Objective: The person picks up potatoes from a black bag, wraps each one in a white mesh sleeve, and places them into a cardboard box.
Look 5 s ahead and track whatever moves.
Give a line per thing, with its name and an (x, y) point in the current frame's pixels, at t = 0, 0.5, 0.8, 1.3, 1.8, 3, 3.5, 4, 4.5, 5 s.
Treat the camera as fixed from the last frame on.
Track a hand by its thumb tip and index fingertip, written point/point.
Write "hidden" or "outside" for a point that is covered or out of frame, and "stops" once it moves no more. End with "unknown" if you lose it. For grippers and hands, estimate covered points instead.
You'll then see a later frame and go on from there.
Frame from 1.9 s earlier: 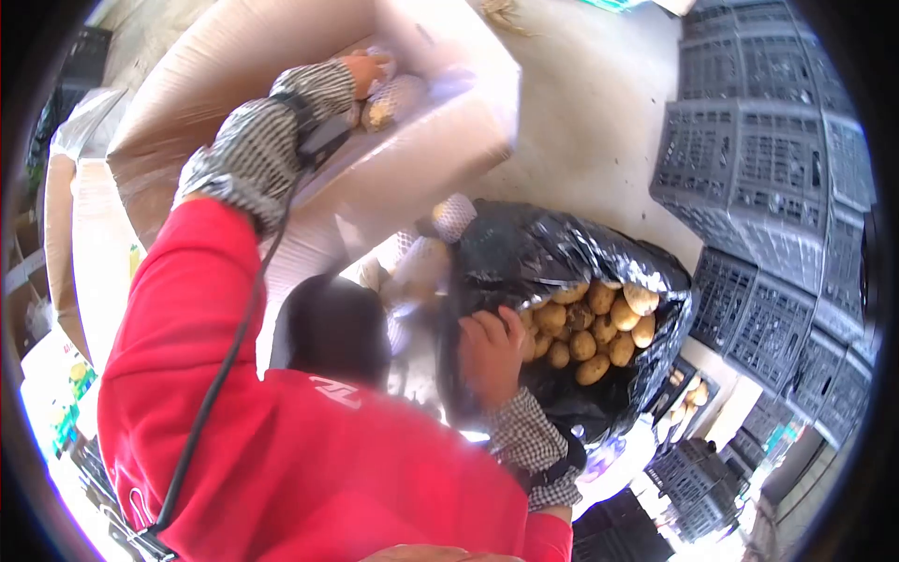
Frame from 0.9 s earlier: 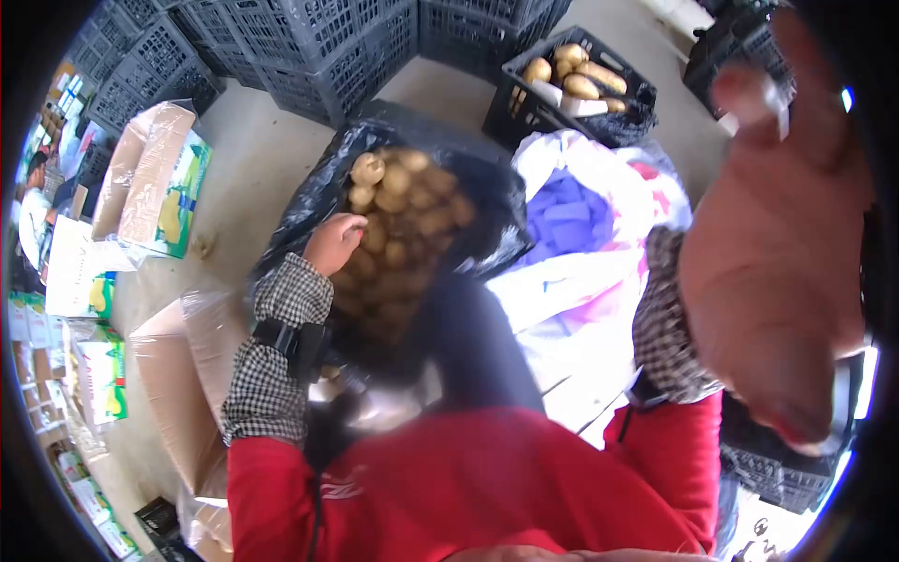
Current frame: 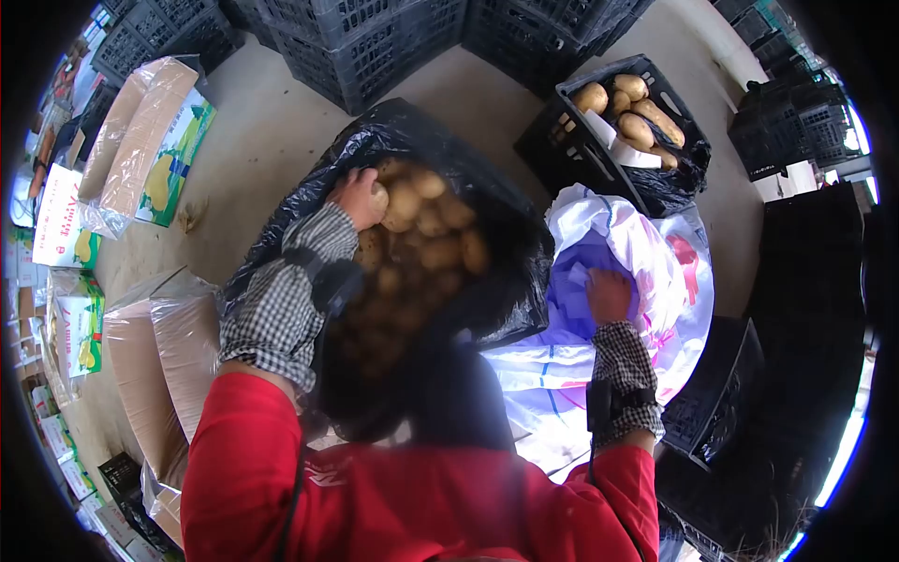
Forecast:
oval yellow potato: (372, 197) (378, 336) (344, 411) (191, 379) (160, 354) (191, 324) hidden hidden hidden hidden
white mesh sleeve: hidden (477, 348) (365, 405) (201, 367) (166, 345) (195, 318) hidden hidden hidden hidden
oval yellow potato: hidden hidden hidden hidden hidden hidden (402, 205) (402, 205) (396, 209) (389, 286)
left hand: (379, 214)/(371, 174) (351, 383)/(379, 323) (306, 464)/(324, 391) (185, 410)/(143, 386) (157, 364)/(144, 363) (176, 327)/(170, 319) (189, 332)/(191, 317) (307, 268)/(305, 249) (408, 206)/(397, 197) (378, 310)/(397, 283)
right hand: (591, 281)/(592, 270) (484, 323)/(477, 310) (348, 369)/(329, 356) (204, 431)/(197, 421) (270, 390)/(259, 384) (274, 387)/(265, 384) (397, 285)/(391, 273) (565, 309)/(560, 290) (586, 287)/(580, 268) (586, 309)/(585, 295)

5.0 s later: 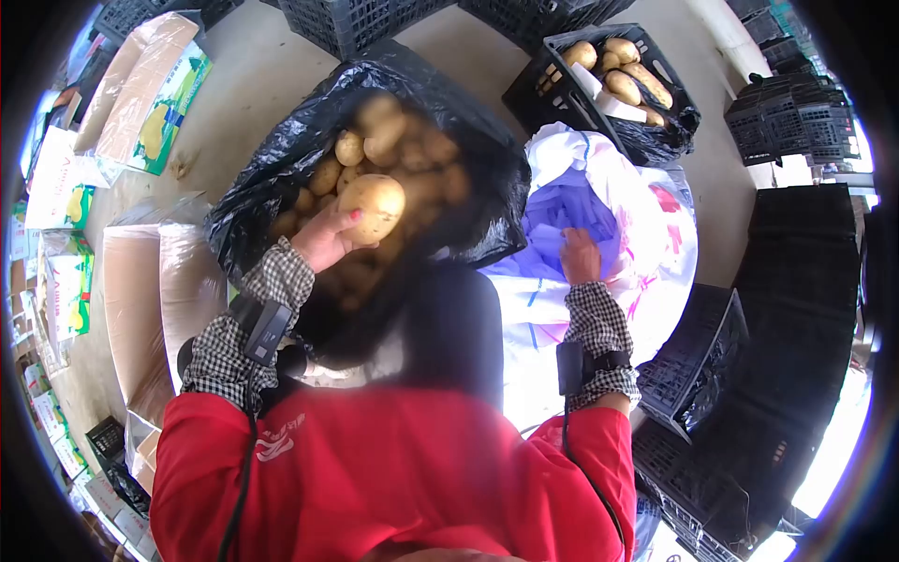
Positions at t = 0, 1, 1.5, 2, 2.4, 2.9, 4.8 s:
oval yellow potato: (371, 208) (390, 276) (303, 274) (166, 308) hidden hidden (181, 309)
white mesh sleeve: (551, 242) (476, 231) (380, 202) (174, 294) hidden hidden (181, 309)
left hand: (356, 208)/(377, 193) (358, 376)/(374, 285) (211, 397)/(227, 315) (140, 346)/(136, 331) (158, 310)/(155, 293) (368, 255)/(375, 239) (145, 365)/(129, 348)
right hand: (566, 246)/(565, 232) (476, 275)/(479, 249) (276, 246)/(246, 263) (183, 311)/(177, 302) (489, 191)/(487, 184) (538, 260)/(544, 241) (323, 176)/(323, 163)

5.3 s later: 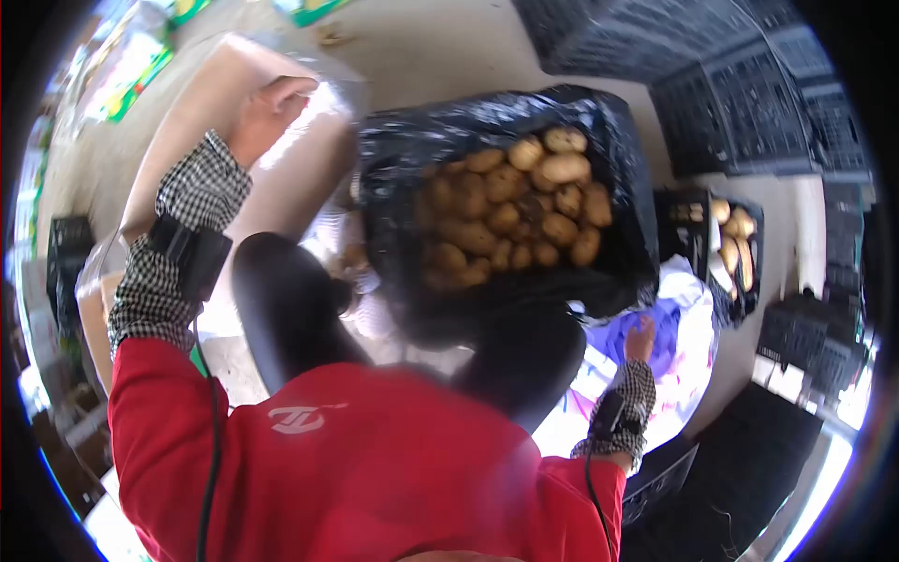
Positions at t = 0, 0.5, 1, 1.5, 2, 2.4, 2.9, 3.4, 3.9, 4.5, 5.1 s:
oval yellow potato: hidden hidden hidden hidden hidden (214, 187) (228, 195) stops
white mesh sleeve: hidden hidden hidden hidden hidden (214, 187) (228, 195) stops
large yellow potato: hidden hidden (548, 238) (476, 306) (193, 187) (216, 226) (211, 222) (205, 218) (205, 218) (219, 224) (195, 221)
white mesh sleeve: hidden hidden (678, 341) (545, 320) (158, 191) (205, 220) (198, 211) (190, 202) (190, 202) (216, 212) (207, 202)
potato in white mesh: hidden hidden hidden hidden hidden (251, 224) (251, 224) (256, 248) (275, 236) stops
left hand: (302, 103)/(312, 88) (475, 201)/(482, 201) (556, 244)/(554, 224) (459, 339)/(490, 274) (185, 186)/(192, 168) (208, 236)/(207, 223) (219, 190)/(224, 168) (231, 261)/(240, 235) (269, 258)/(271, 227) (215, 231)/(218, 215) (199, 227)/(194, 218)
right hand: (633, 326)/(642, 316) (609, 355)/(610, 345) (689, 339)/(679, 326) (541, 251)/(537, 236) (342, 234)/(330, 223) (384, 212)/(379, 205) (395, 212)/(389, 206) (398, 207)/(392, 201) (402, 207)/(398, 200) (412, 212)/(409, 207) (410, 206)/(406, 203)

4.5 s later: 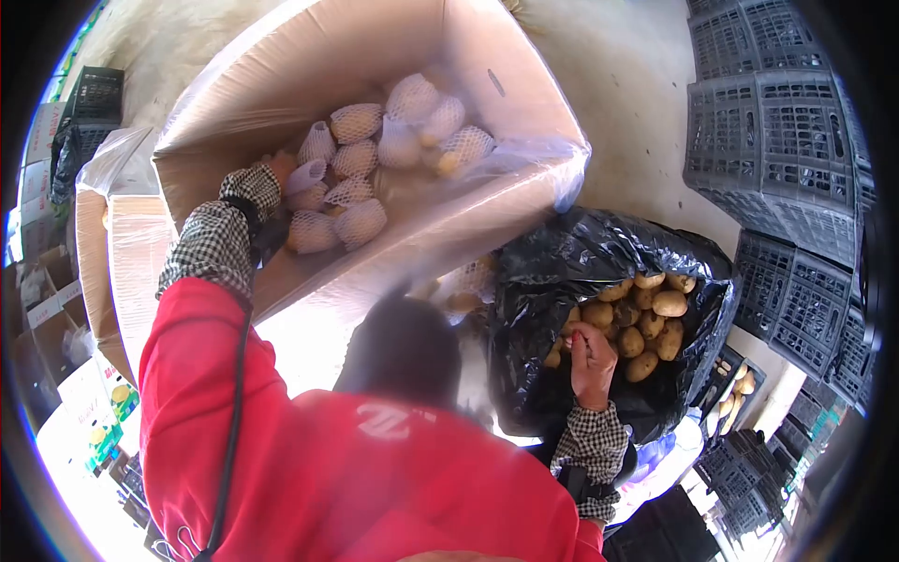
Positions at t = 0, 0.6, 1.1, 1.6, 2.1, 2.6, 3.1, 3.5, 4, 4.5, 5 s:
large yellow potato: (292, 176) (267, 169) (293, 179) (318, 188) (507, 335) (545, 368) (322, 165) (286, 166) hidden hidden hidden
white mesh sleeve: (305, 176) (306, 172) (317, 183) (323, 211) (686, 459) (666, 525) (311, 207) (291, 167) hidden hidden hidden
left hand: (284, 183)/(294, 162) (271, 182)/(265, 161) (295, 184)/(295, 171) (320, 192)/(323, 174) (432, 321)/(520, 253) (497, 367)/(547, 276) (303, 156)/(328, 133) (291, 182)/(285, 149) (325, 158)/(322, 146) (412, 119)/(408, 87) (409, 98)/(416, 73)
right hand: (576, 336)/(574, 328) (579, 333)/(576, 325) (580, 342)/(577, 332) (588, 335)/(585, 324) (586, 288)/(530, 270) (644, 303)/(644, 289) (599, 339)/(600, 325) (631, 330)/(627, 320) (642, 336)/(641, 327) (698, 418)/(696, 410) (682, 425)/(678, 420)

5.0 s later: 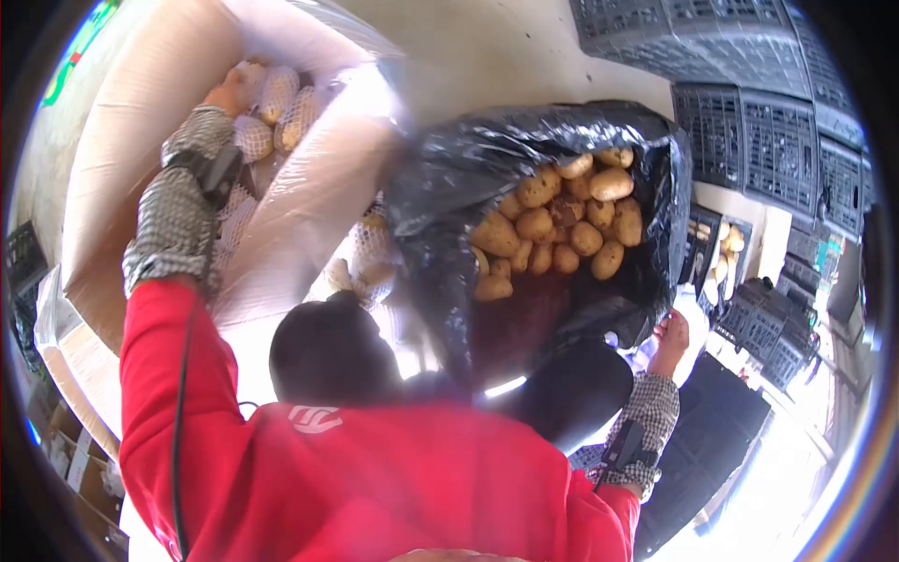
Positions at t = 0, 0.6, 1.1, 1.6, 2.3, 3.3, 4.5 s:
long yellow potato: (611, 184) (611, 184) (611, 184) (611, 184) (611, 184) (611, 184) (605, 400)
white mesh sleeve: hidden hidden hidden hidden (707, 351) (714, 320) (646, 365)
left hand: (243, 103)/(240, 76) (545, 243)/(553, 223) (559, 268)/(583, 245) (494, 227)/(488, 209) (322, 514)/(352, 477) (590, 227)/(591, 190) (605, 476)/(653, 397)
right hand: (676, 315)/(669, 310) (642, 346)/(648, 339) (618, 338)/(629, 324) (628, 326)/(636, 320) (709, 370)/(721, 347) (717, 329)/(719, 317) (644, 368)/(640, 351)

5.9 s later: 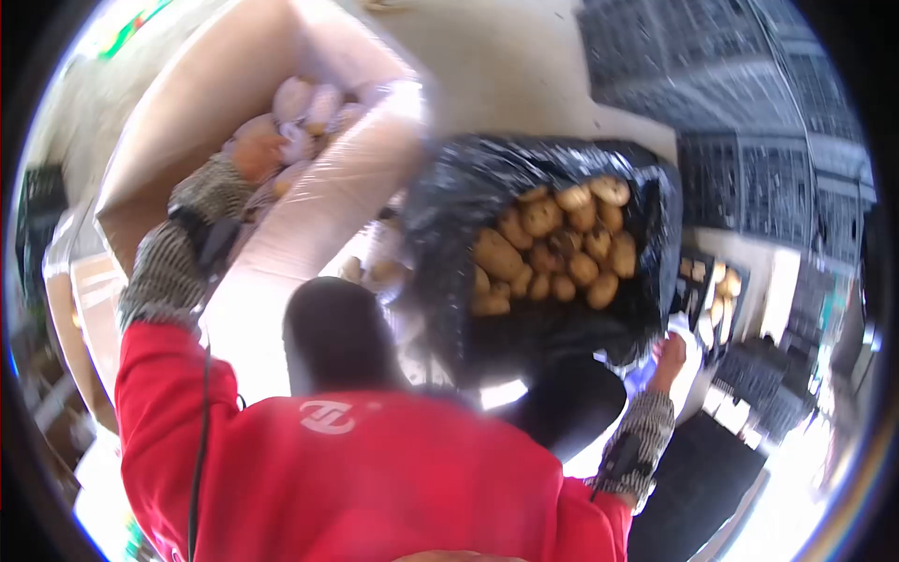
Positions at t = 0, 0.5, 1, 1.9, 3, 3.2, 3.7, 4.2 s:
oval yellow potato: hidden hidden (538, 220) (637, 409) (300, 161) (258, 131) (335, 119) hidden
white mesh sleeve: hidden hidden hidden (667, 384) (319, 152) (266, 125) (341, 119) hidden
left hand: (276, 154)/(283, 143) (547, 241)/(542, 215) (553, 227)/(538, 196) (623, 438)/(650, 379) (266, 190)/(282, 100) (249, 140)/(242, 101) (322, 131)/(335, 103) (548, 219)/(568, 205)
right hand: (674, 337)/(668, 332) (647, 370)/(649, 366) (640, 387)/(646, 376) (680, 388)/(685, 385) (640, 320)/(642, 307) (683, 309)/(681, 302) (658, 360)/(656, 355) (616, 383)/(623, 369)

